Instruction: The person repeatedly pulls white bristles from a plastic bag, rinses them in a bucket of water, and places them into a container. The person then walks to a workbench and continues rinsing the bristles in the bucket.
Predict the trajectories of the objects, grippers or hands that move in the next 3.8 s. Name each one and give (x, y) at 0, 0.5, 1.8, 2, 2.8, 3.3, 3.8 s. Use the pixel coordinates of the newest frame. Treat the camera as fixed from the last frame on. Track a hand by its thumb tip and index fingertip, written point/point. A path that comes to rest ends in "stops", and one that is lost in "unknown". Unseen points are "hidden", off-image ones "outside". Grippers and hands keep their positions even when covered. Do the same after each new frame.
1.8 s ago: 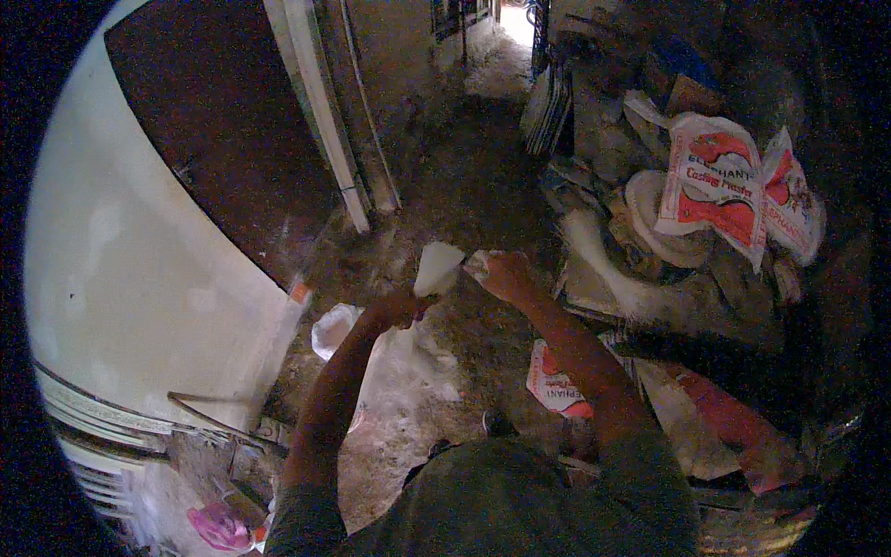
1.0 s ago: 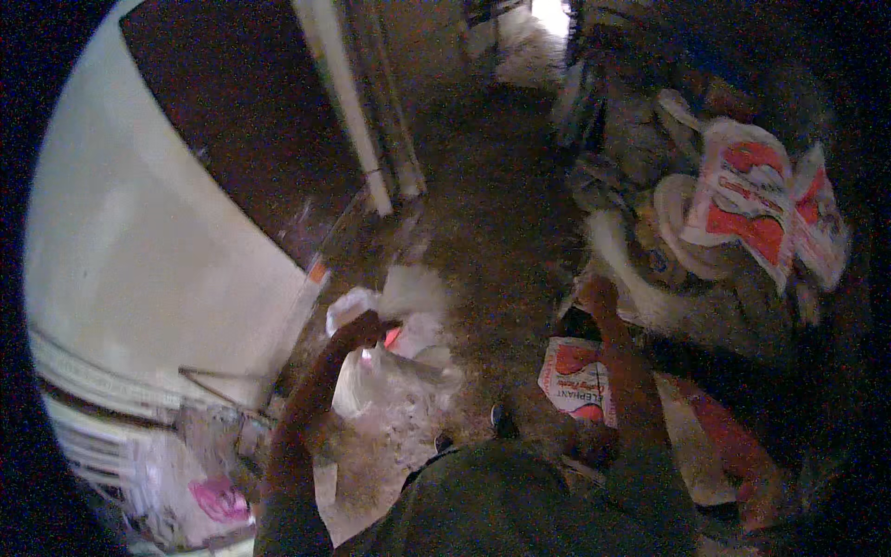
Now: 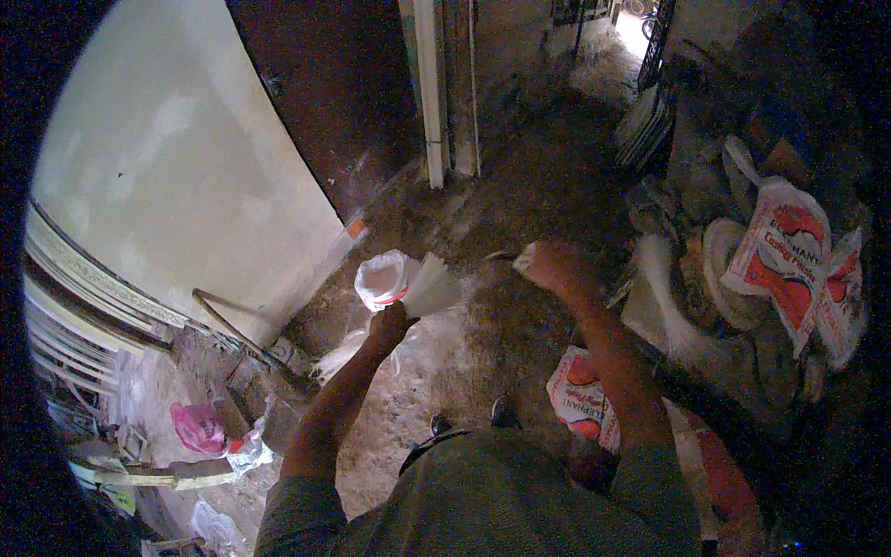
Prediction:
long white fiber bundle: (425, 295) (445, 296) (455, 255) (453, 258) (573, 259) (567, 255) (573, 267)
knife with pale handle: (510, 258) (498, 265) (596, 288) (671, 264) (652, 273) (661, 280) (602, 294)
short white fiber bunch: hidden hidden (586, 266) (669, 263) (652, 276) (659, 277) (667, 303)
left hand: (419, 320)/(402, 308) (435, 324)/(417, 312) (483, 292)/(476, 278) (489, 300)/(479, 286) (579, 285)/(574, 283) (574, 296)/(572, 298) (582, 300)/(579, 301)
right hand: (524, 268)/(530, 266) (508, 276)/(514, 273) (584, 302)/(593, 286) (658, 281)/(670, 263) (654, 301)/(664, 288) (658, 304)/(673, 295) (603, 320)/(607, 310)

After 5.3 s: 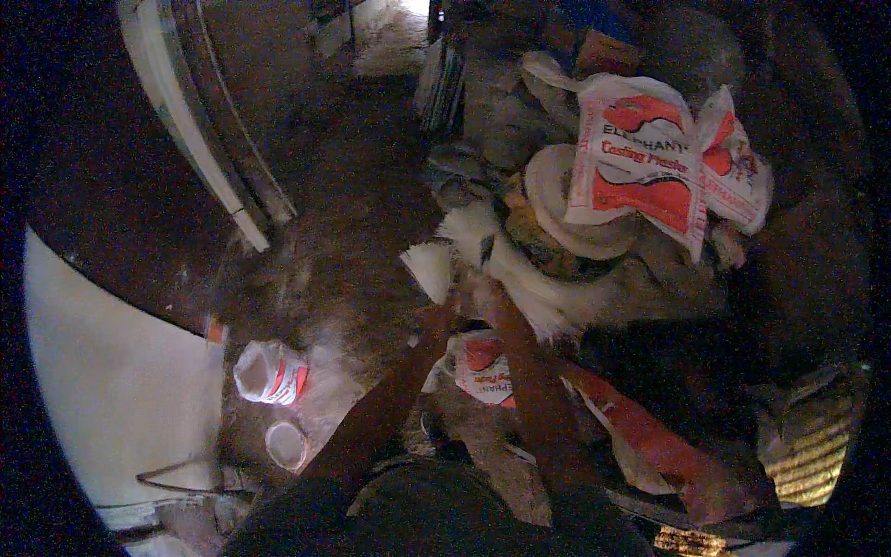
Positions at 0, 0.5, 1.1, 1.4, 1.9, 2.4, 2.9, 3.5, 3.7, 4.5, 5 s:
long white fiber bundle: (432, 273) (303, 325) (225, 338) (242, 409) (240, 384) (277, 384) (222, 379) (182, 375) (177, 375) (190, 393) (251, 362)
knife with pale handle: (484, 256) (510, 220) (339, 379) (295, 335) (242, 341) (257, 302) (235, 323) (207, 318) (200, 310) (203, 339) (272, 347)
left hand: (450, 305)/(442, 301) (337, 341)/(342, 353) (252, 390)/(275, 400) (166, 459)/(181, 452) (245, 476)/(230, 449) (247, 390)/(237, 369) (212, 405)/(199, 383) (192, 420)/(178, 397) (200, 420)/(182, 394) (227, 408)/(222, 400) (267, 396)/(259, 389)
right hand: (469, 280)/(462, 274) (494, 247)/(504, 230) (325, 396)/(328, 370) (296, 378)/(300, 345) (257, 384)/(240, 332) (266, 391)/(261, 337) (249, 380)/(248, 339) (210, 374)/(211, 353) (202, 368)/(203, 347) (208, 390)/(210, 348) (272, 367)/(279, 345)

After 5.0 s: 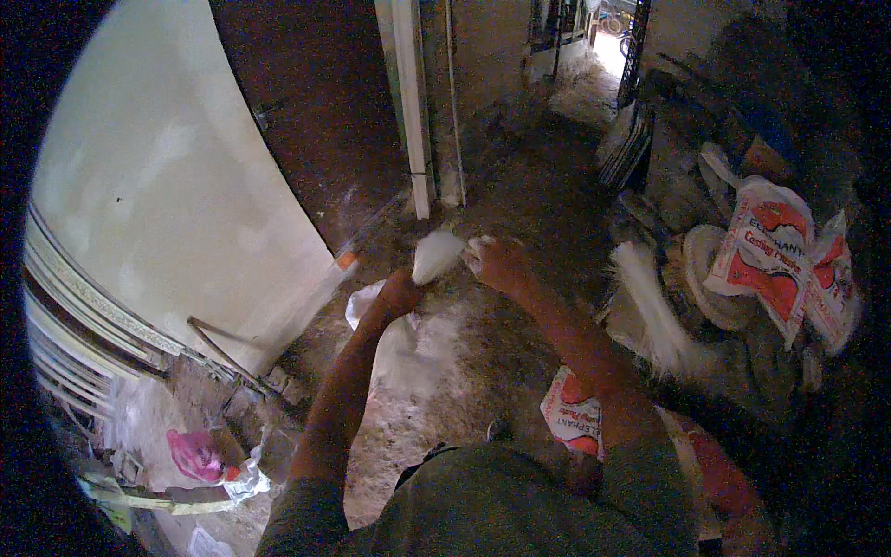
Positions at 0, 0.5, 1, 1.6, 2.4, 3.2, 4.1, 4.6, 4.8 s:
long white fiber bundle: (434, 258) (455, 287) (431, 306) (434, 308) (424, 309) (410, 295) (458, 327) (467, 346) (467, 335)
knife with pale handle: (472, 246) (493, 279) (542, 260) (475, 278) (495, 280) (463, 302) (470, 273) (487, 275) (495, 269)
short white fiber bunch: hidden hidden hidden hidden hidden hidden (448, 282) (469, 284) (478, 280)
left hand: (433, 287)/(423, 282) (454, 311)/(444, 303) (413, 326)/(406, 316) (405, 324)/(402, 306) (402, 331)/(396, 315) (438, 300)/(439, 291) (445, 292)/(456, 287) (461, 300)/(471, 291) (458, 290)/(473, 289)
right hand: (465, 259)/(476, 249) (489, 287)/(495, 278) (524, 264)/(536, 264) (476, 288)/(485, 282) (485, 284)/(495, 278) (475, 330)/(483, 292) (472, 301)/(485, 271) (485, 309)/(492, 290) (496, 288)/(509, 269)

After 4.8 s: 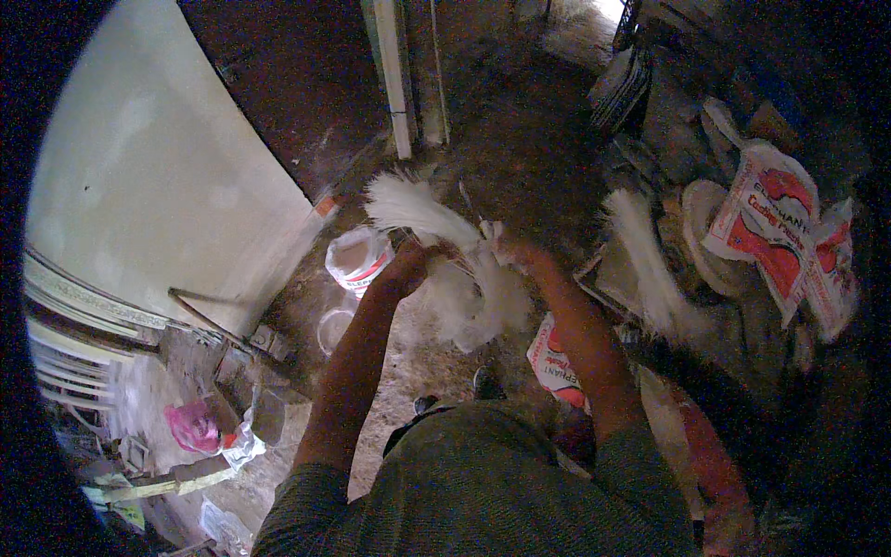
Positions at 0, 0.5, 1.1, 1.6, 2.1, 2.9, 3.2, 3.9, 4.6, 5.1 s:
long white fiber bundle: (448, 295) (475, 279) (518, 184) (491, 184) (487, 184) (357, 164) (344, 166) (330, 221) (337, 216) (353, 225)
knife with pale handle: (480, 219) (534, 188) (685, 207) (663, 262) (557, 210) (535, 249) (451, 248) (356, 203) (457, 152) (483, 193)
short white fiber bunch: (459, 234) (518, 207) (665, 223) (639, 262) (666, 270) stops
left hand: (438, 245)/(455, 243) (477, 227)/(479, 212) (517, 154)/(511, 133) (509, 166)/(496, 173) (508, 203)/(500, 175) (370, 190)/(363, 177) (355, 199)/(345, 186) (373, 248)/(360, 219) (371, 232)/(367, 238) (371, 216)/(380, 222)
right hand: (482, 240)/(496, 218) (524, 225)/(536, 211) (669, 221)/(683, 215) (647, 285)/(663, 273) (535, 232)/(559, 212) (517, 261)/(533, 251) (446, 261)/(456, 226) (345, 201)/(351, 215) (433, 199)/(444, 193) (489, 231)/(492, 216)

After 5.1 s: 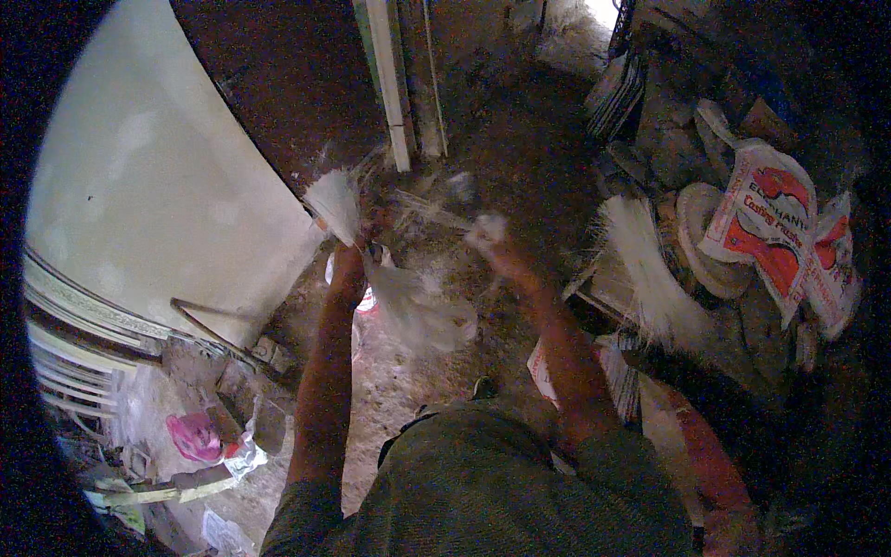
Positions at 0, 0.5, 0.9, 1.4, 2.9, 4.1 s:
long white fiber bundle: (355, 237) (336, 223) (366, 192) (359, 243) (213, 420) (165, 422)
knife with pale handle: (473, 206) (664, 202) (436, 213) (419, 219) (191, 406) (152, 396)
left hand: (371, 229)/(379, 235) (346, 202)/(348, 200) (390, 182)/(394, 190) (302, 229)/(307, 231) (219, 433)/(218, 418) (166, 444)/(163, 442)
right hand: (479, 241)/(482, 227) (648, 218)/(663, 203) (421, 271)/(431, 230) (414, 266)/(430, 228) (208, 414)/(196, 398) (167, 408)/(158, 392)

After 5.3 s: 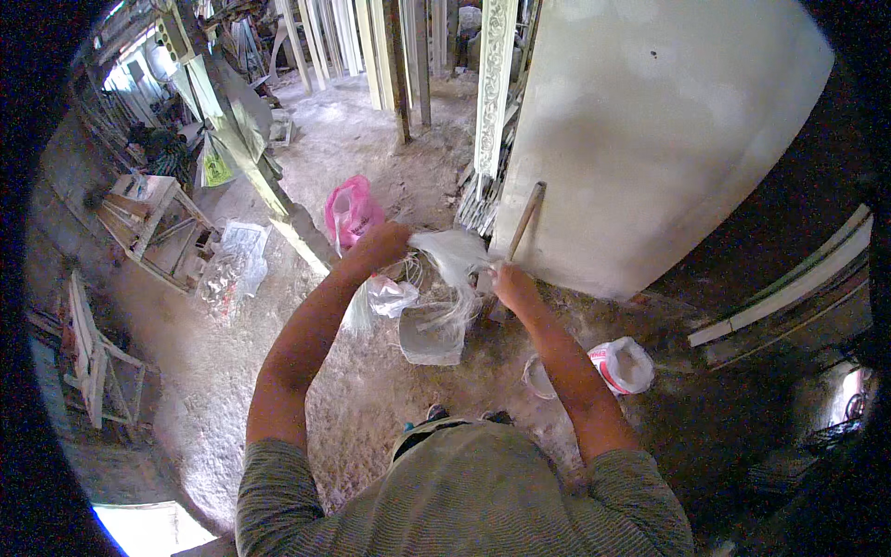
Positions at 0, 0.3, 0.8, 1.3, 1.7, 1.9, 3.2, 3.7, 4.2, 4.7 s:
long white fiber bundle: (443, 251) (391, 229) (403, 240) (395, 254) (379, 248) (391, 243) (348, 220) (332, 207) (369, 233) (356, 250)
knife with pale handle: (484, 266) (522, 291) (480, 261) (472, 273) (471, 295) (448, 291) (445, 279) (516, 333) (497, 278) (565, 405)
left hand: (404, 245)/(397, 241) (351, 227)/(345, 223) (366, 235)/(365, 227) (353, 231)/(360, 222) (335, 235)/(342, 221) (344, 227)/(348, 217) (333, 225)/(325, 224) (334, 206)/(332, 214) (367, 207)/(370, 218) (334, 229)/(348, 226)
right hand: (500, 280)/(504, 282) (528, 303)/(535, 306) (484, 268)/(493, 269) (468, 304)/(478, 301) (476, 304)/(483, 304) (450, 292)/(459, 289) (445, 288)/(447, 284) (517, 342)/(521, 337) (483, 303)/(491, 305) (551, 427)/(559, 426)

